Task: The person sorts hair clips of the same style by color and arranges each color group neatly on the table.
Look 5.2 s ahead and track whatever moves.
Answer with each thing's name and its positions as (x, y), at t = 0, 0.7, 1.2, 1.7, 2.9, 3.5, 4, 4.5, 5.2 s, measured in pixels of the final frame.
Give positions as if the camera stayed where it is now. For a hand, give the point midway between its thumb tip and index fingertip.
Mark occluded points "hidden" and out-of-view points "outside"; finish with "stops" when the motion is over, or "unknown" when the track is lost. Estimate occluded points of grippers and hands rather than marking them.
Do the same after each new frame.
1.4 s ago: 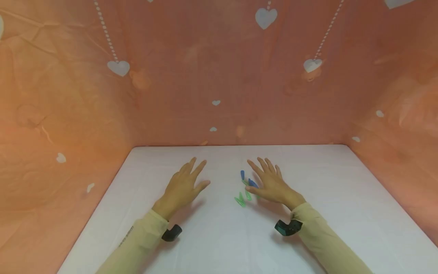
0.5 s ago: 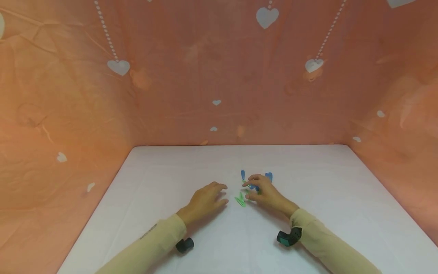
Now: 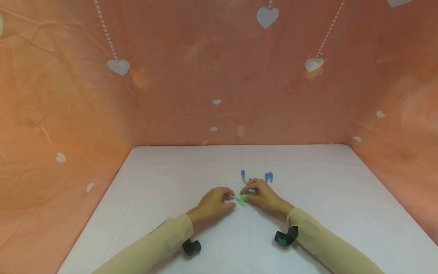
green hair clip: (240, 202) (238, 200) (236, 200) (232, 200) (232, 198) (230, 196) (222, 190) (211, 182) (199, 175)
left hand: (233, 202) (237, 202) (235, 202) (233, 202) (232, 201) (228, 196) (221, 191) (208, 182) (195, 173)

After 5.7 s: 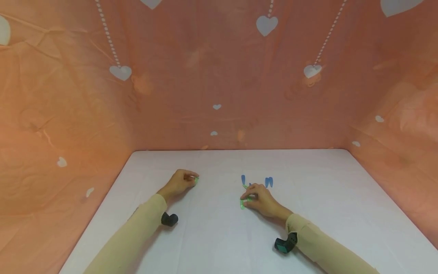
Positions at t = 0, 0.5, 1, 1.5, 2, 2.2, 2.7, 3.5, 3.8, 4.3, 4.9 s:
green hair clip: (242, 204) (242, 204) (242, 204) (241, 203) (239, 202) (238, 201) (232, 192) (217, 187) (209, 183) (202, 180) (199, 181)
right hand: (240, 203) (240, 202) (239, 203) (237, 204) (236, 203) (235, 201) (229, 192) (215, 186) (208, 182) (200, 180) (198, 181)

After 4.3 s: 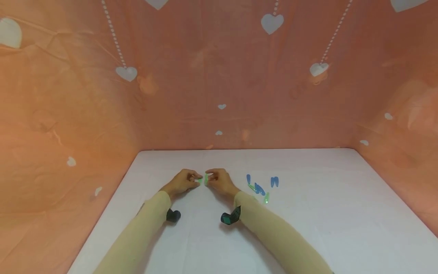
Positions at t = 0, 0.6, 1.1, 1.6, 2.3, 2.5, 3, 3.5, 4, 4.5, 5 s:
right hand: (204, 179) (203, 180) (202, 181) (202, 180) (202, 179) (202, 178) (204, 175) (217, 173) (232, 182) (249, 196) (253, 201)

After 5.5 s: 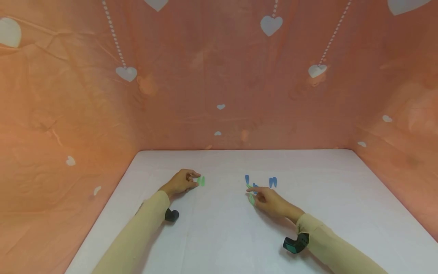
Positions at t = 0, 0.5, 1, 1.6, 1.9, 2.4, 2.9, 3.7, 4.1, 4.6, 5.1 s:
green hair clip: (251, 199) (247, 191) (237, 187) (226, 183) (220, 181) (212, 178) (207, 178) stops
right hand: (249, 197) (244, 190) (234, 187) (222, 183) (216, 180) (209, 177) (205, 177) stops

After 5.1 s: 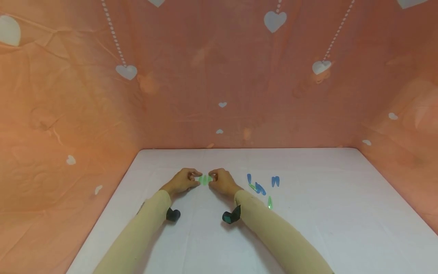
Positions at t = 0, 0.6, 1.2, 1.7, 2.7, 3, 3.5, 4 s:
right hand: (207, 179) (208, 177) (219, 180) (230, 189) (264, 196) (269, 198) stops

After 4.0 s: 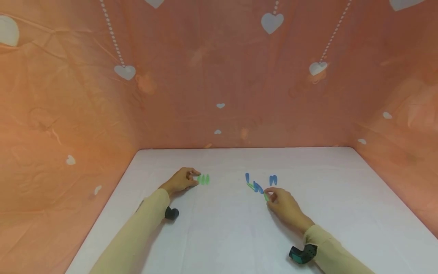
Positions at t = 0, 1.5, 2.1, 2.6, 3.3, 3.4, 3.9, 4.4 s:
green hair clip: (266, 197) (242, 183) (228, 180) (220, 180) (213, 178) stops
right hand: (264, 199) (238, 181) (225, 178) (217, 177) (210, 177) stops

